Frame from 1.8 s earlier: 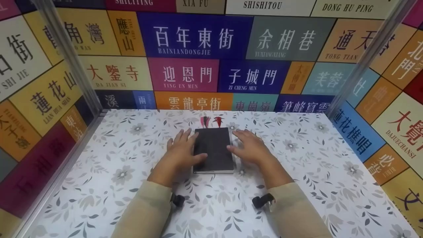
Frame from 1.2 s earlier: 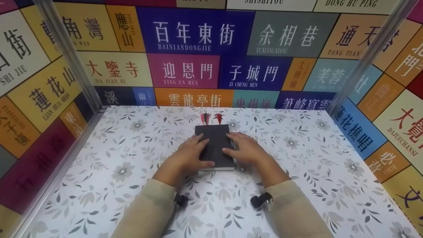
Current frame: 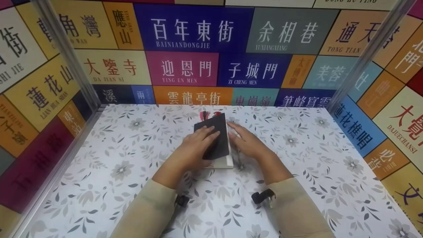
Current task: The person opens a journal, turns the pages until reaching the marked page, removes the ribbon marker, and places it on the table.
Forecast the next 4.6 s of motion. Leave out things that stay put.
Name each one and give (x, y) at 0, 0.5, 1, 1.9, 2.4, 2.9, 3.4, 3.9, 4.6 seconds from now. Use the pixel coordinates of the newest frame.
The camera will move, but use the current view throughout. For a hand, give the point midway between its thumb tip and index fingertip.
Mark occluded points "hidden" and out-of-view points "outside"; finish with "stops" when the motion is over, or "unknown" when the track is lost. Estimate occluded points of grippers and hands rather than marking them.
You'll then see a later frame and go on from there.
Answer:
black journal with white pages: (212, 142) (212, 143) (208, 145) (197, 144) (194, 144) stops
left hand: (220, 145) (216, 137) (201, 135) (186, 143) (189, 147) unknown
right hand: (232, 125) (228, 134) (225, 137) (226, 142) (225, 144) (224, 153) (226, 158) (228, 159) (229, 156)

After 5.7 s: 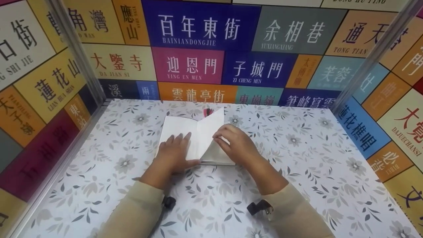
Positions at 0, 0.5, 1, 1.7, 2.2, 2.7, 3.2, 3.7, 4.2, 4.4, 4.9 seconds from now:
left hand: (199, 145) (202, 142) (199, 135) (193, 131) (191, 134) (190, 136) (190, 138) (192, 143) (195, 145) (196, 146) unknown
right hand: (219, 136) (216, 135) (221, 133) (223, 143) (225, 145) (224, 147) (224, 155) (226, 156) (228, 156) (229, 156) (231, 152)

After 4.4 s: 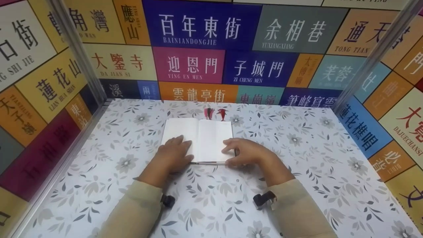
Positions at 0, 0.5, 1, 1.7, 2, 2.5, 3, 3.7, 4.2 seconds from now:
red bookmark with pink tassel: hidden (211, 154) (211, 154) (211, 154) (211, 154) (211, 154) (211, 154) (211, 154) (204, 141)
right hand: (229, 155) (231, 152) (231, 148) (223, 137) (221, 136) (221, 134) (221, 133) (219, 139) (216, 138)

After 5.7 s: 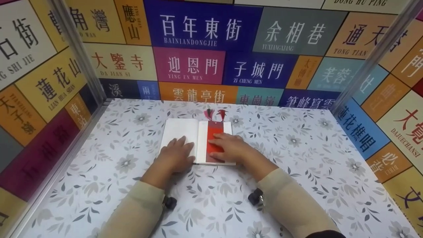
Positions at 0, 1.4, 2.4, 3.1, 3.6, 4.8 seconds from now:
red bookmark with pink tassel: (215, 141) (226, 143) (227, 141) (233, 132) (246, 126) (246, 133)
right hand: (213, 145) (231, 131) (236, 130) (245, 120) (258, 115) (258, 118)

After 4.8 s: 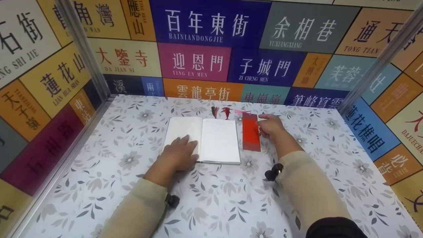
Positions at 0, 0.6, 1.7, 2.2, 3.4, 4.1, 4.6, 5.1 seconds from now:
right hand: (263, 116) (251, 119) (230, 140) (231, 152) (236, 153) (229, 138) (224, 135) (225, 134)

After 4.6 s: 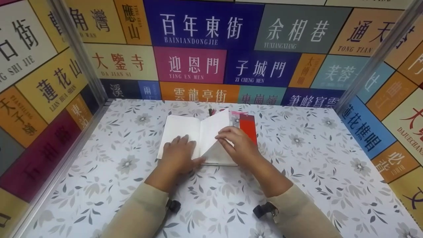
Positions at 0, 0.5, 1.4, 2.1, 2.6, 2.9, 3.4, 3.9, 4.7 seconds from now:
right hand: (221, 137) (222, 135) (222, 143) (226, 153) (227, 156) (228, 157) (230, 158) (233, 157) (235, 155)

